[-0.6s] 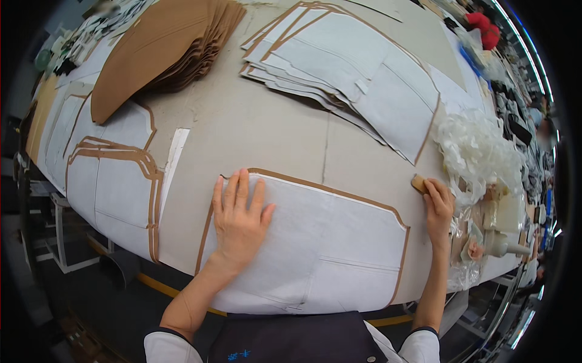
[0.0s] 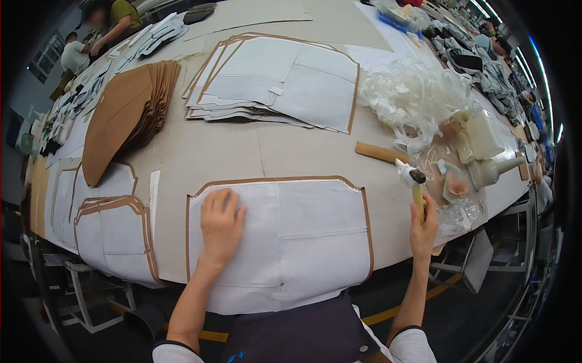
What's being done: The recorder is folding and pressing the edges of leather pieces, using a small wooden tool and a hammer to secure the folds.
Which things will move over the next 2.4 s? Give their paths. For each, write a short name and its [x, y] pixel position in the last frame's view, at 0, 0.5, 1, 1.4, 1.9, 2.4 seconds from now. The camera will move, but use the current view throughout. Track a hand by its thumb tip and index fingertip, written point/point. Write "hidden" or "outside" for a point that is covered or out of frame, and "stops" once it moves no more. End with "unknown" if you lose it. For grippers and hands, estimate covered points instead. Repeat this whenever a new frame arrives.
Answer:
hammer with yellow handle: [419, 203] [376, 195] [407, 208] stops
left hand: [239, 207]/[230, 195] [334, 212]/[336, 194] [264, 210]/[262, 195] [268, 206]/[266, 188] [271, 206]/[268, 188] [272, 206]/[270, 186]
right hand: [415, 206]/[420, 193] [371, 200]/[375, 174] [399, 203]/[404, 182] [286, 188]/[286, 180] [277, 183]/[277, 178] [284, 185]/[278, 180]

